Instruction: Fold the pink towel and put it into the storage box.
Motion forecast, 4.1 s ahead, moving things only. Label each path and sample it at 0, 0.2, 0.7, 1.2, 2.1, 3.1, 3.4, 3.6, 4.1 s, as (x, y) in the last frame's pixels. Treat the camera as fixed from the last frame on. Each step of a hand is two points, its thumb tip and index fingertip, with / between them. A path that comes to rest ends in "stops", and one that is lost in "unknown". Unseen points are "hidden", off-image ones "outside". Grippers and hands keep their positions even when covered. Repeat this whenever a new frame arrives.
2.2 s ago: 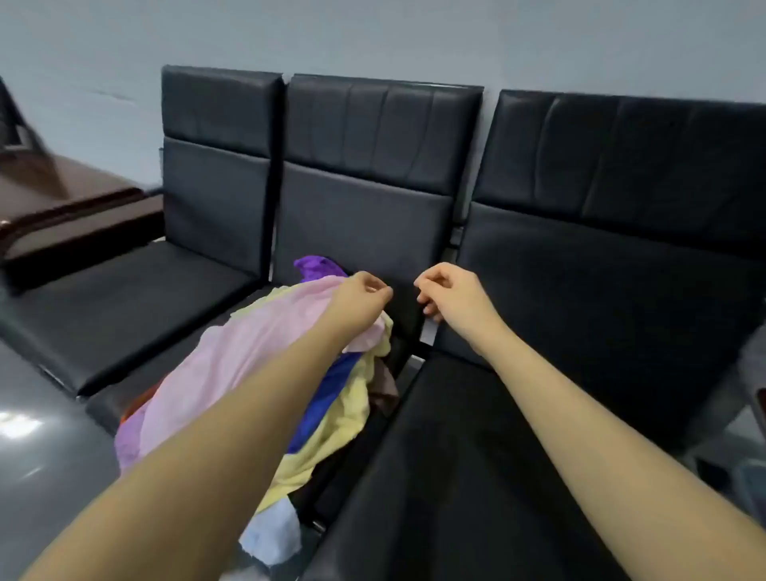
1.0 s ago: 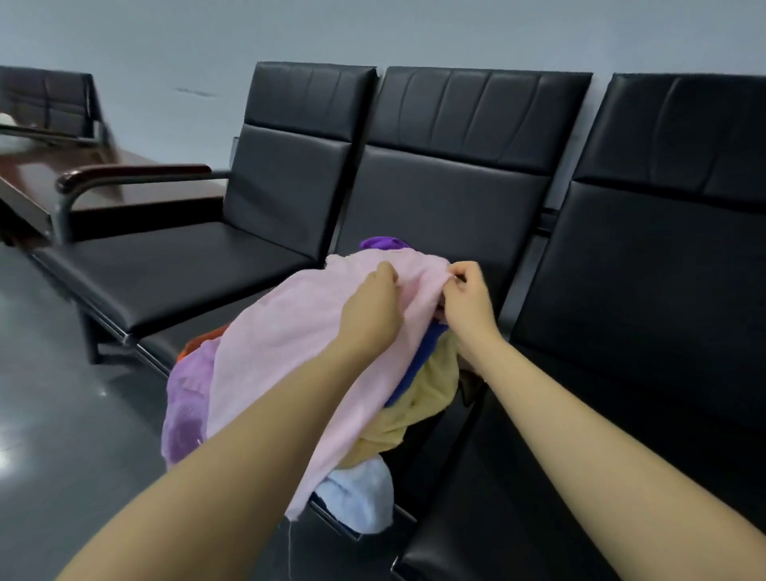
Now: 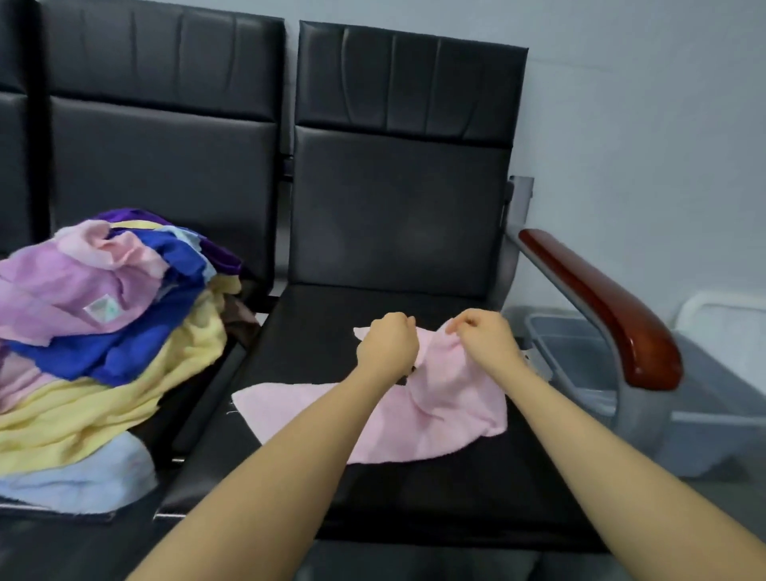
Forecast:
light pink towel: (413, 407) (416, 407) (430, 414) (418, 360) (363, 408) (379, 399) (387, 410) (396, 426) (422, 421)
left hand: (407, 322)/(406, 340) (403, 365)/(394, 373) (422, 362)/(423, 360) (389, 258)/(397, 253) (344, 311)/(350, 296) (367, 282)/(378, 278) (402, 283)/(396, 271) (408, 354)/(404, 340) (372, 372)/(370, 371)
right hand: (466, 327)/(445, 332) (474, 349)/(468, 344) (484, 364)/(476, 366) (548, 270)/(529, 273) (390, 349)/(400, 349) (463, 297)/(446, 286) (416, 306)/(416, 311) (463, 312)/(451, 309) (501, 350)/(486, 348)

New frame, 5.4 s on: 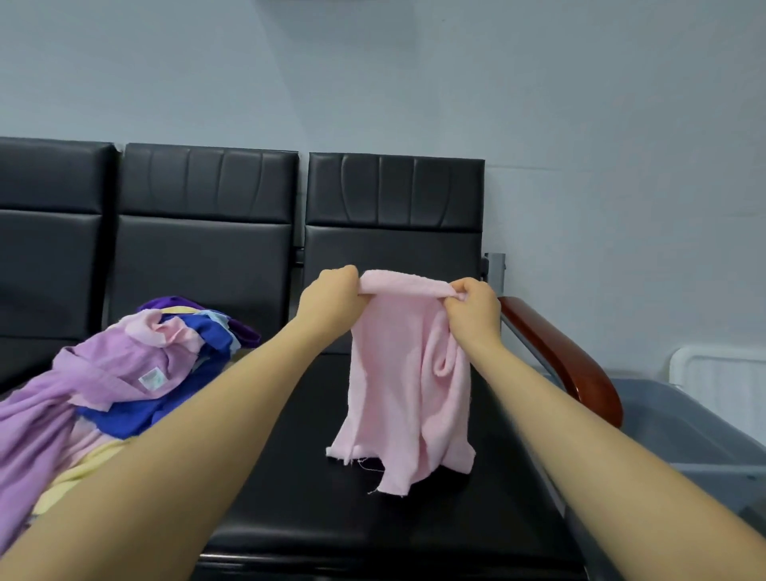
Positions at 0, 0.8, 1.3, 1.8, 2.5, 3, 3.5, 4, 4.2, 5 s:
light pink towel: (405, 371) (419, 372) (408, 363) (413, 379) (404, 370) (403, 348) (409, 370) (401, 327) (400, 307) (392, 421)
left hand: (358, 287)/(348, 294) (358, 243)/(364, 231) (320, 244)/(329, 204) (304, 257)/(309, 223) (280, 262)/(289, 246) (283, 241)/(294, 229) (291, 284)/(297, 271) (324, 250)/(328, 231) (320, 256)/(322, 239) (310, 373)/(305, 378)
right hand: (451, 295)/(442, 298) (512, 258)/(499, 238) (538, 248)/(519, 208) (525, 259)/(519, 234) (512, 235)/(513, 248) (543, 232)/(527, 229) (536, 266)/(524, 267) (506, 260)/(492, 255) (499, 262)/(482, 255) (470, 366)/(474, 373)

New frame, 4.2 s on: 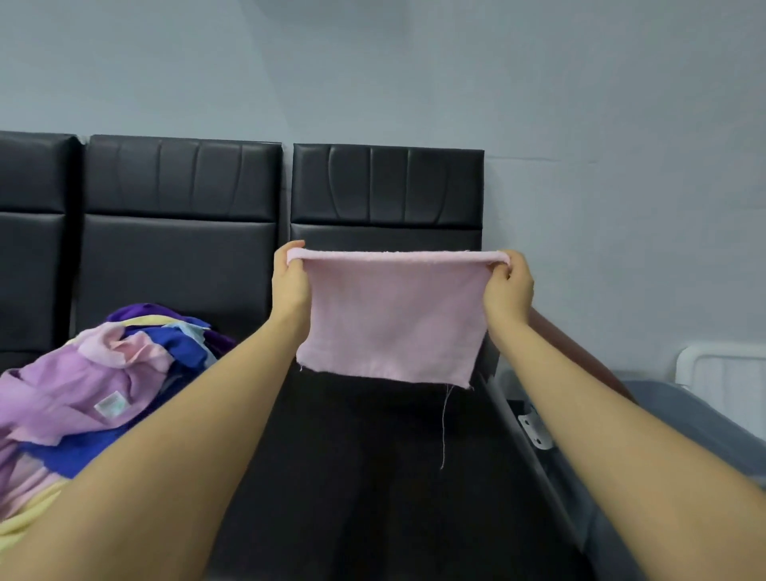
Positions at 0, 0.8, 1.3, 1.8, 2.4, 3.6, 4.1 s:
light pink towel: (395, 317) (388, 446) (383, 458) (378, 457) (370, 460) (413, 490) (408, 481)
left hand: (301, 260)/(304, 240) (293, 393)/(288, 397) (294, 416)/(288, 418) (292, 426)/(269, 416) (279, 451)/(272, 443) (417, 447)/(408, 436) (374, 462)/(359, 431)
right hand: (508, 264)/(488, 256) (475, 382)/(479, 389) (459, 411)/(456, 415) (422, 402)/(441, 385) (376, 454)/(372, 432) (459, 451)/(463, 472) (452, 465)/(455, 467)

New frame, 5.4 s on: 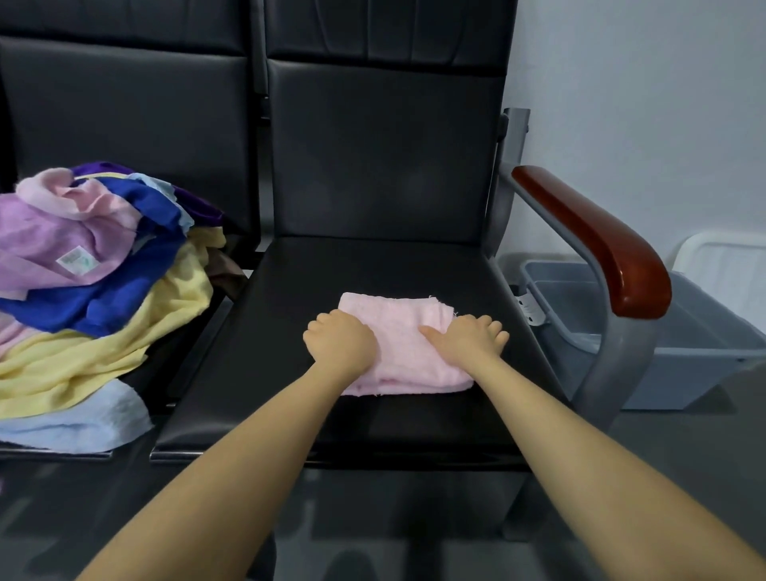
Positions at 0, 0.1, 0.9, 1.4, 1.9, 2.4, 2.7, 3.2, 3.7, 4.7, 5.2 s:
light pink towel: (399, 345) (399, 345) (469, 286) (735, 292) (729, 370) (657, 368) (648, 367) (669, 403) (731, 533) (652, 463) (607, 468)
left hand: (356, 325)/(333, 325) (357, 328)/(340, 325) (416, 265)/(412, 252) (699, 239)/(686, 224) (707, 337)/(693, 322) (653, 343)/(642, 344) (644, 345)/(635, 344) (664, 375)/(653, 372) (720, 476)/(702, 473) (633, 435)/(628, 414) (596, 465)/(594, 437)
right hand: (425, 321)/(466, 327) (425, 321)/(452, 323) (520, 252)/(532, 245) outside outside (694, 360)/(692, 349) (669, 348)/(670, 336) (699, 389)/(709, 368) outside (694, 455)/(696, 449) (643, 485)/(630, 463)

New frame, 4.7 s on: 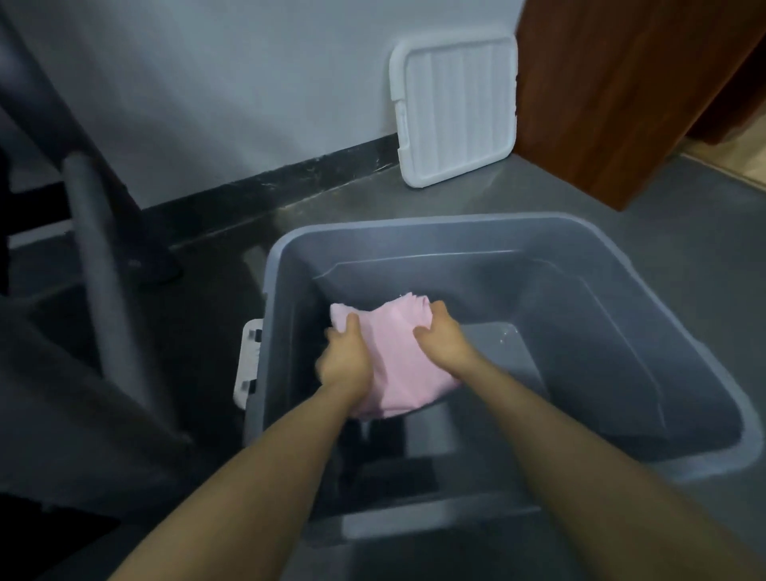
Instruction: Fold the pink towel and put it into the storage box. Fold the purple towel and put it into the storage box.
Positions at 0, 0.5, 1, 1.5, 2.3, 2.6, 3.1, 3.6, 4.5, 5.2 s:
light pink towel: (395, 355) (375, 367) (373, 366) (392, 391) (392, 391) (392, 391) (392, 391) (392, 391) hidden hidden
gray plastic storage box: (485, 359) (485, 359) (485, 359) (485, 359) (482, 539) outside (94, 519) stops
left hand: (354, 343)/(350, 315) (351, 383)/(348, 346) (359, 394)/(361, 370) (381, 371)/(378, 356) outside outside outside unknown
right hand: (421, 331)/(425, 319) (404, 373)/(392, 352) (402, 394)/(393, 369) (421, 361)/(420, 359) outside outside outside unknown

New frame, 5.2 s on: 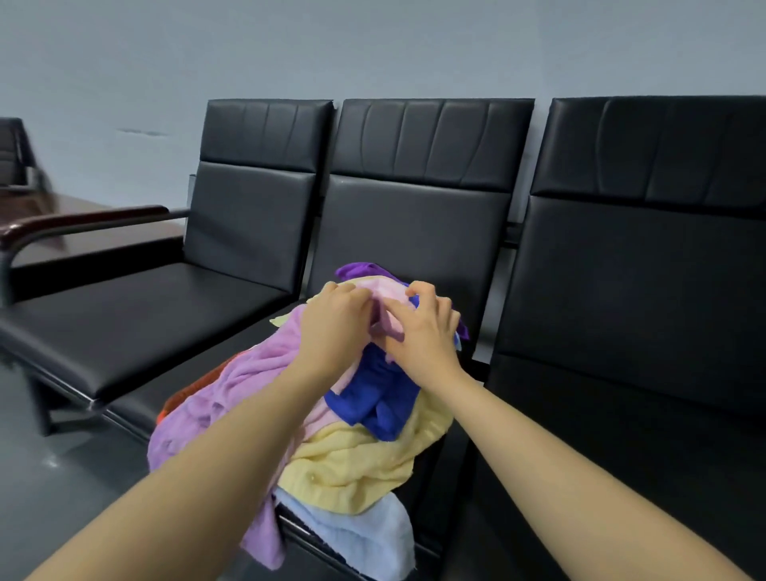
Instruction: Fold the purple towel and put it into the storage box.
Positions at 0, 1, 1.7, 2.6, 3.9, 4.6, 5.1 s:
light purple towel: (251, 377) (532, 460) outside (661, 511) outside outside outside
left hand: (357, 313)/(359, 322) (588, 208)/(570, 218) (760, 369)/(726, 386) (616, 468)/(602, 464) (685, 388)/(719, 384) (715, 320)/outside outside
right hand: (382, 325)/(381, 307) (576, 254)/(571, 250) outside (673, 513)/(655, 491) outside outside outside

